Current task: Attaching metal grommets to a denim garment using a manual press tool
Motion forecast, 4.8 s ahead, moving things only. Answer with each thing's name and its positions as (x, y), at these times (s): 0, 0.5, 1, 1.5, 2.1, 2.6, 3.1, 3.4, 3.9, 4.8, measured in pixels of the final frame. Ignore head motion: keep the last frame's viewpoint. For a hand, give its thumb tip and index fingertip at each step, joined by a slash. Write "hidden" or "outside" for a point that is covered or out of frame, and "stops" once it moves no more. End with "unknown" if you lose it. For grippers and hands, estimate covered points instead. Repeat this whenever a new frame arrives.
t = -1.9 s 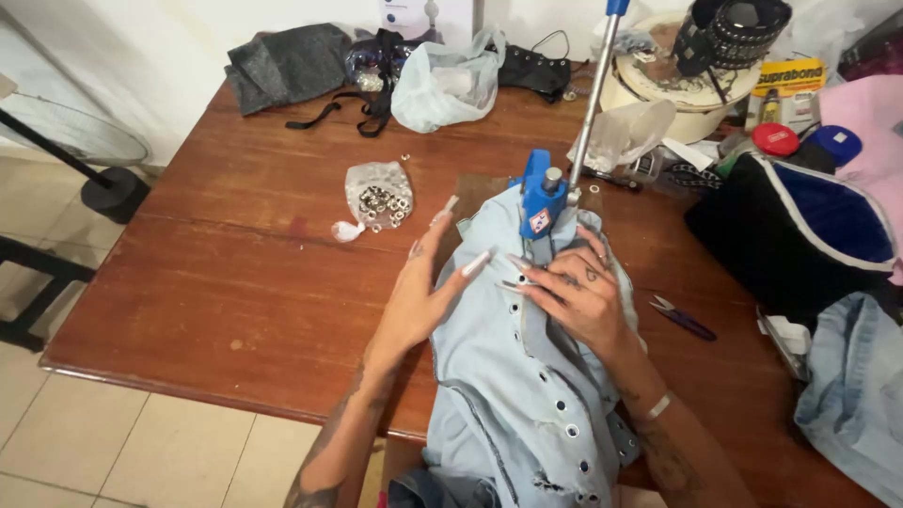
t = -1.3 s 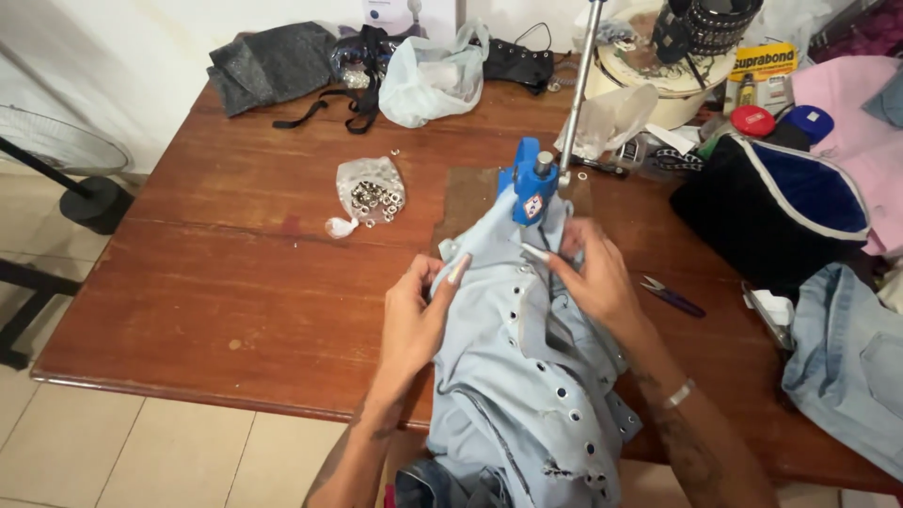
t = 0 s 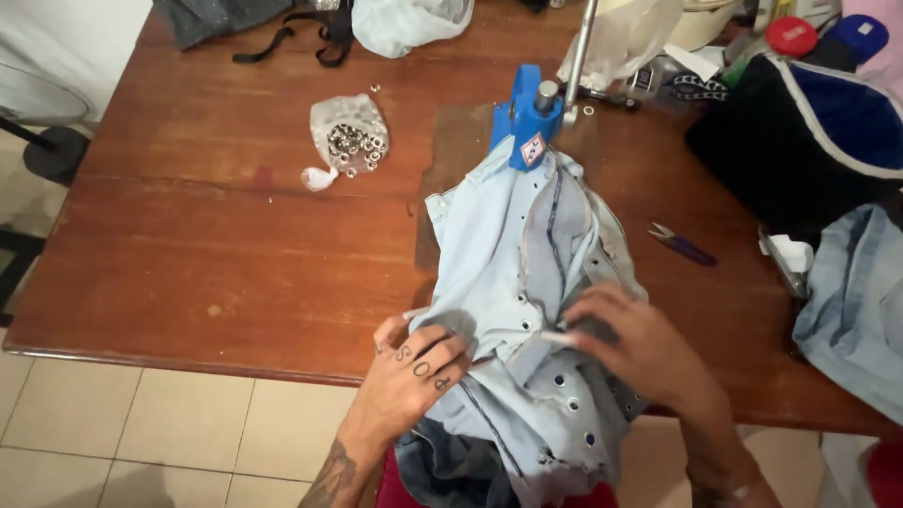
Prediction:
light blue denim garment with grommets: (519, 317) (529, 322) (524, 305) (525, 312) (530, 334) (527, 338) (510, 317) (510, 317) (507, 321) (521, 339)
left hand: (401, 323)/(408, 359) (492, 205)/(462, 125) (483, 228)/(442, 189) (489, 247)/(457, 209) (486, 317)/(483, 308) (484, 287)/(479, 239) (480, 287)/(485, 243) stops
right hand: (571, 335)/(569, 322) (566, 186)/(574, 153) (571, 208)/(614, 190) (559, 227)/(601, 215) (553, 311)/(550, 307) (443, 211)/(450, 205) (360, 147)/(366, 119) (363, 135)/(362, 127) (357, 132)/(363, 115) (394, 152)/(407, 155)

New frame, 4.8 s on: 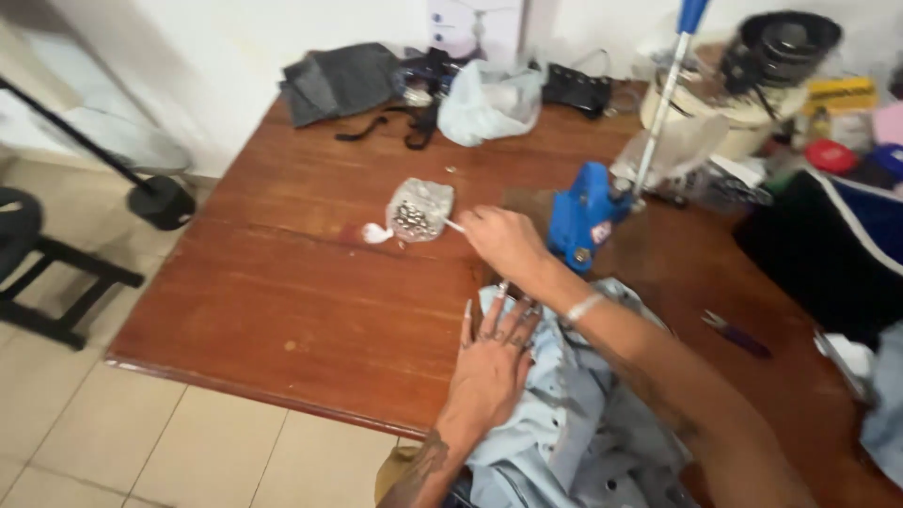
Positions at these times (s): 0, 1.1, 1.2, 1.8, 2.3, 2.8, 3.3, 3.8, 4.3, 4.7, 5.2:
light blue denim garment with grommets: (571, 409) (586, 405) (586, 404) (584, 409) (587, 399) (580, 376) (573, 358) (567, 344) (577, 352) stops
left hand: (529, 353)/(539, 311) (536, 351)/(546, 316) (536, 350)/(546, 316) (543, 337)/(553, 314) (577, 311)/(576, 264) (562, 277)/(554, 233) (545, 239)/(530, 200) (537, 205)/(520, 178) (550, 257)/(530, 249) (549, 273)/(537, 270) (556, 236)/(550, 244)
right hand: (463, 225)/(473, 229) (603, 251)/(602, 268) (599, 251)/(602, 269) (621, 322)/(621, 291) (632, 332)/(631, 309) (634, 292)/(624, 284) (611, 248)/(609, 237) (597, 216)/(596, 198) (599, 283)/(631, 259) (614, 253)/(615, 261) (620, 230)/(619, 247)

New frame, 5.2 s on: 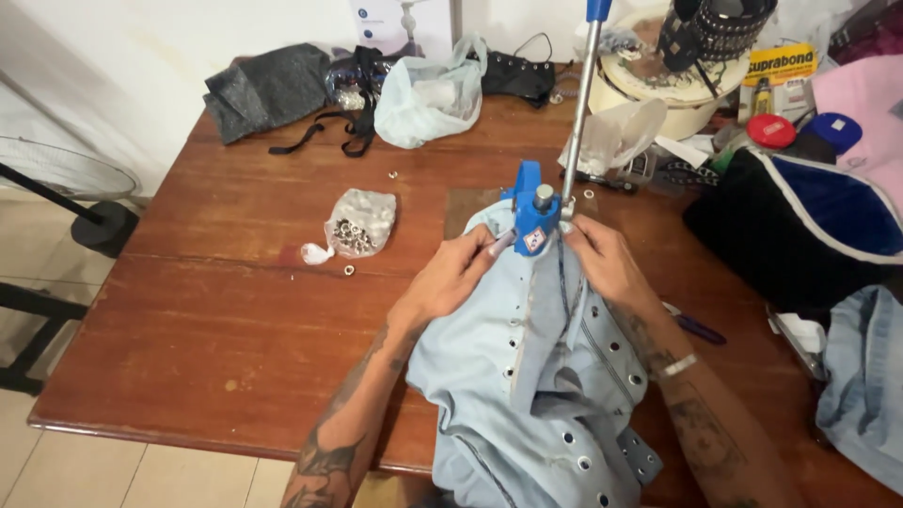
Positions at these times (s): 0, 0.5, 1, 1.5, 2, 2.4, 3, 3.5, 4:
light blue denim garment with grommets: (528, 360) (533, 361) (533, 357) (537, 363) (539, 362) (539, 364) (544, 351) (536, 362) (532, 368)
thin metal washer ring: (588, 195) (588, 195) (588, 195) (588, 195) (588, 195) (588, 195) (592, 195) (579, 260) (574, 257)
left hand: (493, 245)/(489, 252) (496, 214)/(484, 219) (501, 289)/(514, 247) (514, 279)/(518, 238) (531, 273)/(529, 255) (527, 274)/(527, 257) (528, 277)/(530, 256) (526, 277)/(528, 259) (516, 280)/(526, 257)
right hand: (565, 228)/(567, 244) (569, 199)/(572, 199) (547, 291)/(544, 245) (544, 292)/(537, 259) (543, 292)/(538, 261) (547, 298)/(547, 262) (588, 188)/(608, 205) (591, 256)/(584, 251) (576, 257)/(575, 277)

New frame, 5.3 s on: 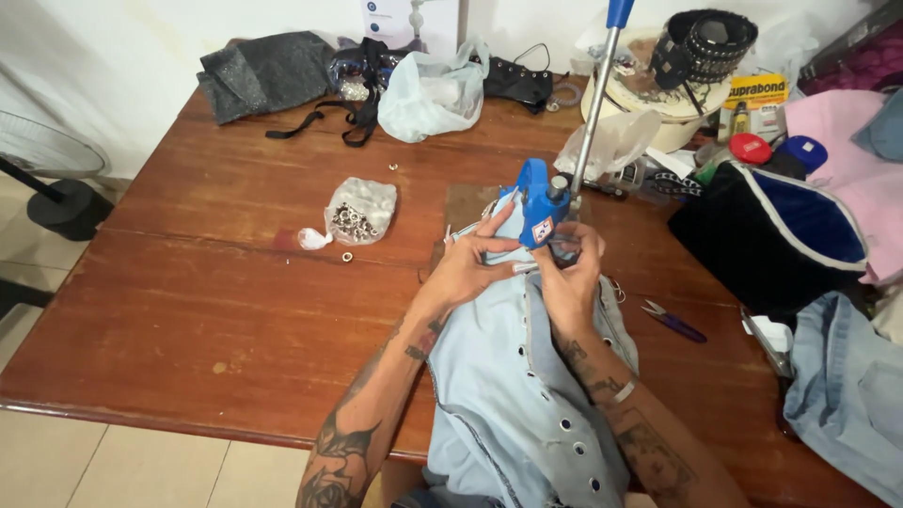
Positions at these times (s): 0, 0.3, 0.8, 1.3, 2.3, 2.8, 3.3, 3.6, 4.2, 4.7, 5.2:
light blue denim garment with grommets: (525, 360) (525, 362) (529, 361) (529, 361) (530, 356) (529, 351) (530, 353) (529, 354) (527, 380) (536, 375) (532, 373)
metal press lever with blue grip: (602, 79) (602, 79) (602, 79) (602, 79) (602, 79) (602, 79) (607, 81) (628, 90) (609, 254) (595, 277) (598, 278)
left hand: (525, 271)/(528, 241) (524, 273)/(528, 242) (521, 270)/(525, 241) (524, 269)/(529, 241) (526, 272)/(532, 244) (503, 270)/(514, 236) (613, 10)/outside outside/(715, 38) (697, 296)/(644, 361) (656, 369)/(615, 395) (664, 366)/(603, 400)
right hand: (536, 243)/(557, 232) (544, 242)/(541, 241) (542, 272)/(541, 247) (534, 268)/(536, 252) (528, 251)/(533, 245) (531, 251)/(532, 244) (531, 255)/(530, 244) (529, 257)/(529, 247) (526, 271)/(526, 263) (542, 268)/(534, 254) (532, 260)/(527, 250)

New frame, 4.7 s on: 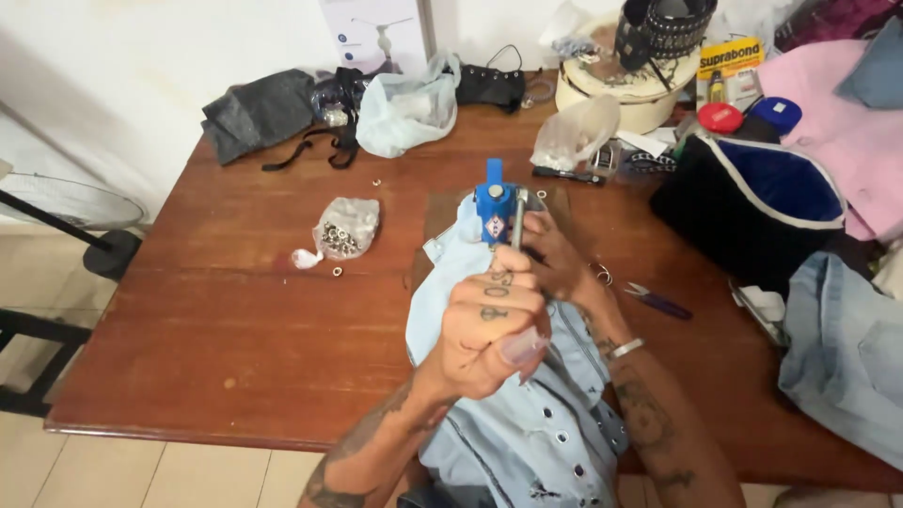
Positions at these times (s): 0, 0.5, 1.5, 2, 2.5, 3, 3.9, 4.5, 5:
light blue denim garment with grommets: (511, 370) (509, 368) (509, 342) (507, 362) (511, 361) (511, 371) (496, 379) stops
metal press lever with blue grip: (514, 268) (511, 268) (519, 76) stops
small metal grommet: (336, 271) (336, 271) (336, 271) (336, 271) (336, 271) (336, 271) (497, 311) (503, 326) (502, 324)
left hand: (535, 346)/(527, 377) (539, 342)/(512, 381) (475, 2)/(497, 7) (453, 299)/(446, 292) (449, 443)/(429, 439) (358, 313)/(335, 324) (487, 300)/(504, 320) (500, 312)/(514, 323) (467, 296)/(518, 327)
right hand: (510, 265)/(504, 253) (503, 259)/(498, 249) (533, 251)/(525, 228) (530, 301)/(535, 298) (563, 464)/(565, 452) (581, 452)/(589, 439) (517, 324)/(523, 294) (512, 328)/(512, 305) (508, 330)/(503, 317)

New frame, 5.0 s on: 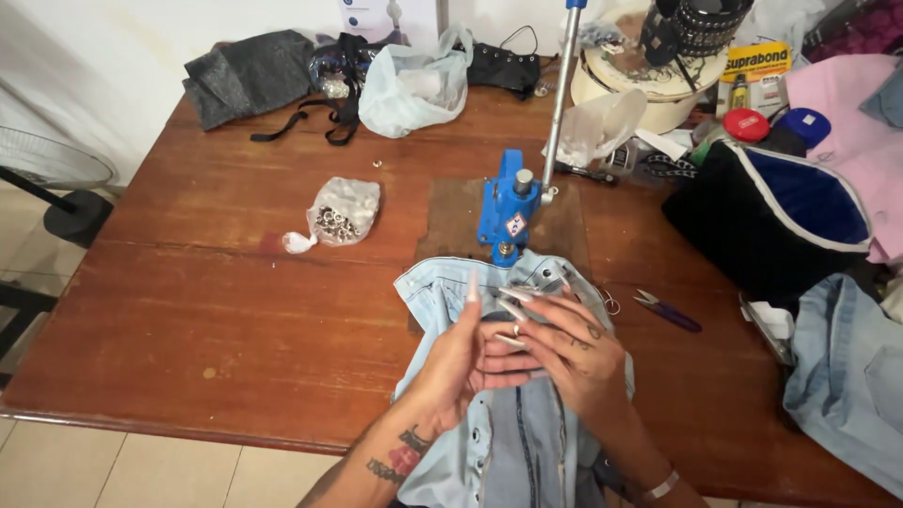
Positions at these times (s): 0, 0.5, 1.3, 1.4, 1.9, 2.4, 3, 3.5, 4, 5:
light blue denim garment with grommets: (515, 392) (515, 392) (513, 387) (514, 386) (511, 366) (515, 364) (520, 338) stops
small metal grommet: (516, 329) (507, 247) (509, 245) (509, 245) hidden hidden hidden hidden hidden hidden
left hand: (481, 297)/(531, 332) (457, 296)/(467, 295) (474, 320)/(469, 277) (472, 309)/(469, 283) (472, 251)/(477, 245) (477, 236)/(485, 237) (480, 180)/(482, 181) (460, 184)/(457, 159) (492, 237)/(481, 229) (464, 207)/(465, 185)
right hand: (524, 337)/(520, 323) (533, 253)/(535, 242) (539, 293)/(546, 257) (547, 293)/(550, 268) (557, 262)/(549, 232) (564, 257)/(566, 249) (550, 189)/(553, 183) (582, 202)/(592, 180) (541, 244)/(546, 245) (556, 197)/(560, 197)

